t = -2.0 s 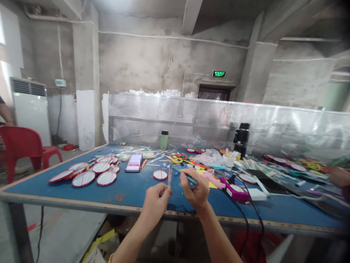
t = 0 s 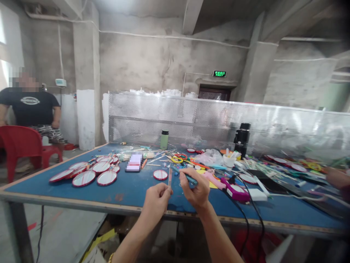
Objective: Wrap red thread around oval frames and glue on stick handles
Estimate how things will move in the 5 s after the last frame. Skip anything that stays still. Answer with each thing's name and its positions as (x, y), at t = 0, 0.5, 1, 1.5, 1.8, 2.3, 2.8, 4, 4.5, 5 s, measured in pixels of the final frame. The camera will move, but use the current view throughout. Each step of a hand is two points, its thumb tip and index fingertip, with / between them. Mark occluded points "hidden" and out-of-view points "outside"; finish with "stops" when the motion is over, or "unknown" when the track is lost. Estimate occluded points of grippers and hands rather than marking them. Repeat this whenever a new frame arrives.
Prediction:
colored wooden craft stick: (170, 178) (169, 178) (170, 178) (170, 178) (169, 178) (169, 178) (169, 178) (170, 178) (170, 177) (165, 171)
teal marker pen: (186, 177) (184, 175) (185, 174) (187, 174) (186, 175) (187, 177) (187, 178) (196, 166) (190, 162) (180, 152)
left hand: (171, 188)/(172, 197) (171, 188)/(172, 197) (170, 188)/(172, 196) (172, 187)/(172, 196) (171, 187)/(172, 196) (172, 187)/(172, 196) (172, 187)/(172, 196) (174, 185)/(173, 195) (171, 183)/(171, 190) (170, 178)/(169, 186)
right hand: (182, 174)/(178, 175) (180, 173)/(177, 173) (181, 171)/(177, 171) (182, 172)/(179, 172) (181, 173)/(178, 173) (183, 174)/(179, 175) (182, 176)/(178, 176) (194, 165)/(193, 164) (191, 158)/(190, 162) (178, 145)/(176, 151)

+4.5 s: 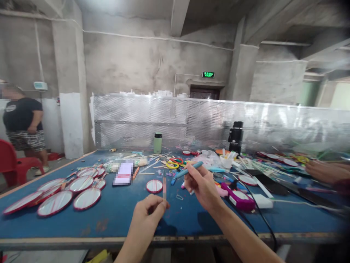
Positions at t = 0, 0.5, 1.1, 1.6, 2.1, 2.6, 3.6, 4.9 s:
colored wooden craft stick: (165, 190) (159, 182) (161, 184) stops
teal marker pen: (188, 170) (174, 159) (176, 161) (177, 165) (176, 166) (176, 165) (176, 166) (175, 169)
left hand: (166, 199)/(167, 207) (164, 191)/(164, 201) (164, 194)/(164, 203) stops
right hand: (189, 166)/(187, 170) (173, 152)/(170, 158) (174, 157)/(173, 162) (172, 162)/(171, 165) (171, 163)/(170, 168) (172, 162)/(171, 166) (173, 162)/(173, 168) (171, 166)/(169, 172)

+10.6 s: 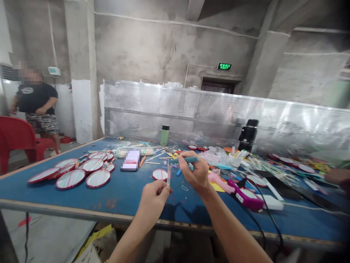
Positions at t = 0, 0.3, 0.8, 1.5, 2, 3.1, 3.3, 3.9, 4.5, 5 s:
colored wooden craft stick: (169, 175) (169, 175) (169, 175) (168, 175) (167, 175) (166, 162) (166, 149) (167, 155) (173, 162) (174, 164)
teal marker pen: (185, 160) (185, 160) (185, 159) (190, 153) (185, 159) (178, 167) stops
left hand: (170, 185)/(171, 196) (170, 185)/(171, 196) (170, 185)/(170, 196) (169, 185)/(170, 195) (169, 184)/(170, 194) (173, 171)/(168, 178) (172, 159)/(169, 164) (169, 157)/(167, 168) (172, 168)/(172, 178) (173, 171)/(170, 183)
right hand: (181, 157)/(179, 162) (181, 156)/(178, 161) (181, 156)/(179, 161) (186, 150)/(184, 153) (181, 160)/(179, 159) (181, 175)/(177, 178) (179, 180)/(174, 183) unknown

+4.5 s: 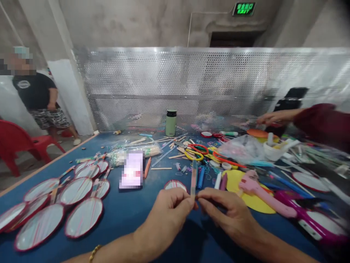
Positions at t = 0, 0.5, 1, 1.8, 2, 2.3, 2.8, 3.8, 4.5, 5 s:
colored wooden craft stick: (193, 180) (195, 183) (206, 174) (195, 190) (189, 190) (184, 194) (180, 193) stops
red-rimmed oval frame with thread: (175, 190) (175, 190) (175, 190) (175, 193) (173, 196) (173, 205) (167, 212) (174, 224) (165, 217) (160, 213)
left hand: (196, 197)/(195, 210) (198, 200)/(193, 217) (195, 200)/(195, 209) (185, 215)/(175, 182) (180, 210)/(172, 194) (180, 223)/(169, 200) (172, 228)/(166, 208) (183, 240)/(174, 216) unknown
right hand: (200, 201)/(195, 207) (198, 201)/(197, 206) (203, 190)/(205, 199) (201, 202)/(205, 210) (196, 203)/(199, 210) (192, 205)/(194, 211) (196, 205)/(196, 211) (203, 187)/(204, 191) outside/(337, 232) (259, 194)/(262, 196)

